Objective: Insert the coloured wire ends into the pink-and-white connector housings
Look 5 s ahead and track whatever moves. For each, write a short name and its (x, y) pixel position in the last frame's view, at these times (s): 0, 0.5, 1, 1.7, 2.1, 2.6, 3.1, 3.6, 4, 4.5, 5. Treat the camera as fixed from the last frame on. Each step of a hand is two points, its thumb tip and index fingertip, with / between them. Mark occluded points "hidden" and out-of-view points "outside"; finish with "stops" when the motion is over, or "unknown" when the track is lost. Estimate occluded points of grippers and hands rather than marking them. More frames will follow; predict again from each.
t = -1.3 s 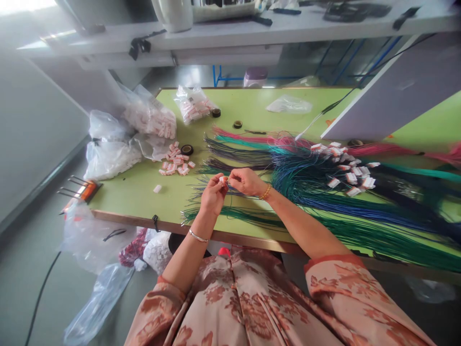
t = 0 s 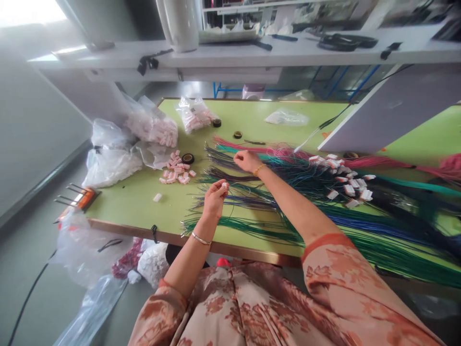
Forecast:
pink-and-white connector housing: (225, 185) (225, 186) (223, 187) (224, 185) (226, 185) (227, 186) (225, 185) (226, 186) (226, 186) (225, 186) (225, 175)
thin dark wire: (233, 192) (233, 193) (231, 194) (232, 200) (233, 201) (234, 202) (233, 194) (234, 194) (234, 195) (233, 195) (234, 187)
thin dark wire: (236, 159) (234, 155) (205, 154) (232, 185) (231, 185) (232, 187) (239, 186) (241, 185) (240, 185) (240, 186) (240, 179)
thin teal wire: hidden hidden hidden hidden hidden hidden hidden (229, 147) (229, 148) (236, 140) (231, 157)
left hand: (228, 185)/(224, 181) (228, 186)/(225, 182) (226, 186)/(224, 182) (227, 186)/(223, 182) (229, 185)/(225, 182) (229, 186)/(225, 183) (228, 184)/(225, 182) (228, 185)/(225, 183) (229, 185)/(226, 183) (228, 185)/(225, 183) (229, 175)/(224, 172)
right hand: (236, 161)/(235, 163) (235, 156)/(234, 157) (204, 157)/(203, 158) (232, 188)/(234, 188) (231, 187)/(233, 188) (229, 188)/(232, 191) (239, 152)/(236, 154) (229, 153)/(229, 152) (230, 154)/(229, 149) (236, 140)/(234, 142) (230, 160)/(231, 161)

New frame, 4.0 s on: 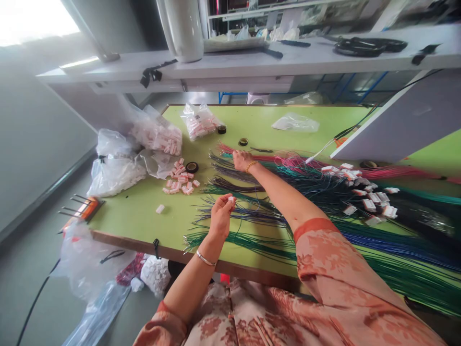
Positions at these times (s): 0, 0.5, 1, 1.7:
pink-and-white connector housing: (231, 199) (231, 199) (231, 188) (236, 185)
thin teal wire: (234, 156) (242, 148) (237, 168) (243, 183)
left hand: (235, 198)/(231, 196) (233, 199)/(230, 196) (235, 188)/(230, 184) (240, 185)/(234, 181)
right hand: (236, 162)/(234, 157) (241, 148)/(240, 150) (236, 172)/(237, 172) (245, 184)/(246, 186)

